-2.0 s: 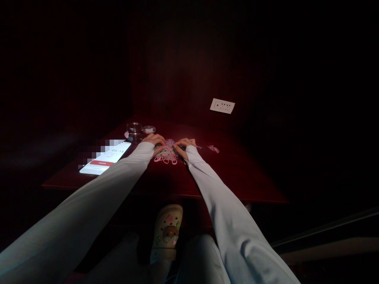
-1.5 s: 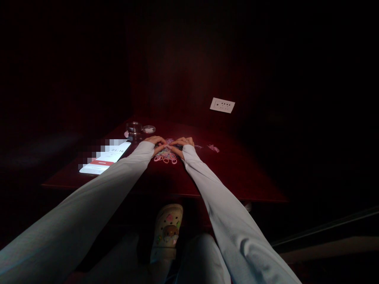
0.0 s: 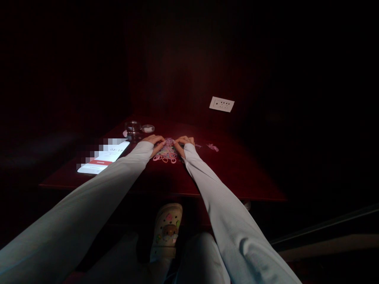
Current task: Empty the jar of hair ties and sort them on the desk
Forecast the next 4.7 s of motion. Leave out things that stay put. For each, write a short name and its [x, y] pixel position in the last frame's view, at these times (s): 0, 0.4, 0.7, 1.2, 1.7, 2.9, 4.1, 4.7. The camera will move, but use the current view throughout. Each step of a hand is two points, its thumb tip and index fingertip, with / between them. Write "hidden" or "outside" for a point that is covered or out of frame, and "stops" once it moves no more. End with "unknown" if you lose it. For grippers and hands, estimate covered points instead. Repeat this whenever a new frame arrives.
pink hair tie: [173, 142] [201, 136] [219, 143] hidden hidden hidden hidden hidden
left hand: [164, 142]/[165, 144] [165, 145]/[165, 146] [165, 145]/[165, 147] [165, 145]/[165, 147] [162, 141]/[164, 143] [166, 142]/[168, 142] [168, 146]/[173, 146] [167, 147]/[172, 147]
right hand: [172, 141]/[171, 145] [204, 134]/[202, 138] [222, 141]/[221, 145] [228, 141]/[223, 145] unknown

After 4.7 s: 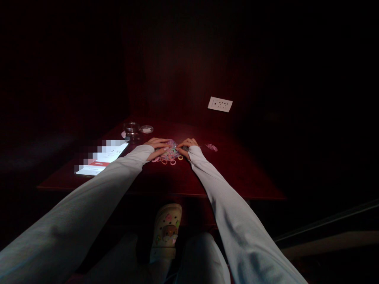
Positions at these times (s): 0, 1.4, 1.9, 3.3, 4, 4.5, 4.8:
pink hair tie: hidden [173, 141] [172, 145] [199, 137] [209, 141] [215, 143] hidden
right hand: [173, 148]/[176, 148] [171, 140]/[173, 145] [169, 142]/[171, 149] [203, 133]/[200, 139] unknown

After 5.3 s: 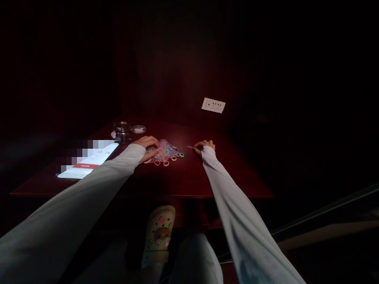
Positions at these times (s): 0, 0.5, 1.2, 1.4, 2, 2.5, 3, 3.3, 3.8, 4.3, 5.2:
pink hair tie: [191, 147] [193, 146] [208, 141] [208, 145] hidden hidden hidden hidden hidden hidden hidden
left hand: [159, 149]/[158, 149] [159, 149]/[158, 149] [158, 149]/[158, 149] [158, 149]/[158, 149] [158, 149]/[158, 149] [154, 142]/[159, 143] [161, 151]/[167, 151] [161, 151]/[167, 147] stops
right hand: [193, 148]/[194, 147] [194, 147]/[195, 148] [210, 142]/[210, 145] [209, 145]/[209, 148] [195, 141]/[194, 148] [184, 145]/[179, 143] [173, 155]/[171, 152] [172, 148]/[172, 147] [182, 143]/[179, 139] [173, 155]/[175, 154] [169, 146]/[173, 148]

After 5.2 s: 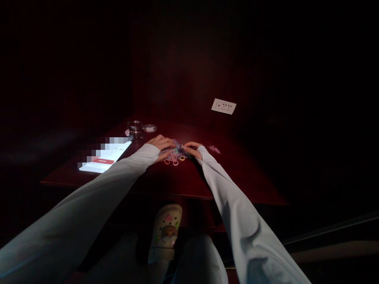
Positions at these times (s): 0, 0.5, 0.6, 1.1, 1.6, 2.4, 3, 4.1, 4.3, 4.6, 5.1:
right hand: [179, 146]/[183, 148] [174, 149]/[175, 149] [174, 150]/[174, 149] [175, 145]/[175, 144] [177, 144]/[173, 151] [172, 151]/[174, 152] [184, 146]/[186, 146] [211, 140]/[208, 144] [203, 144]/[205, 147] stops

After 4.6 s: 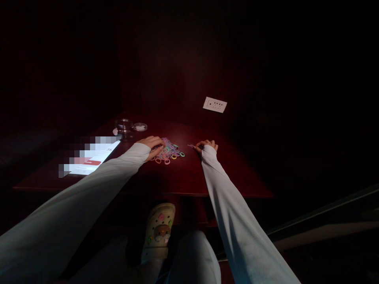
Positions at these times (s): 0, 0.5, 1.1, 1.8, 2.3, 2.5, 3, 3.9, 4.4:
purple hair tie: hidden hidden hidden [189, 148] [190, 145] [210, 142] [210, 144] hidden hidden
right hand: [193, 144]/[196, 147] [195, 144]/[196, 146] [201, 136]/[200, 138] [188, 148]/[189, 147] [192, 143]/[193, 146] [211, 138]/[211, 143] [212, 139]/[209, 145] [192, 141]/[190, 145] [197, 137]/[191, 142]

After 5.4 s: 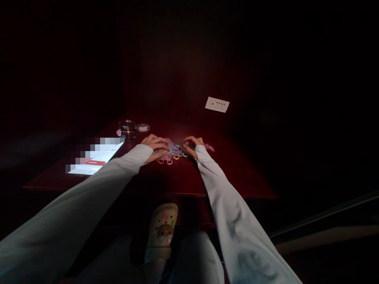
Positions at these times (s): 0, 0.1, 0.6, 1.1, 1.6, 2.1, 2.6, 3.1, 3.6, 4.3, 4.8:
pink hair tie: hidden hidden hidden hidden hidden hidden hidden hidden [179, 146] [183, 143] [211, 141]
right hand: [184, 145]/[180, 140] [182, 147]/[181, 145] [175, 153]/[177, 152] [177, 145]/[179, 149] [178, 142]/[178, 145] [180, 148]/[179, 147] [177, 151]/[180, 151] [177, 147]/[181, 149] [178, 146]/[179, 148] [182, 140]/[182, 144] [213, 138]/[211, 140]

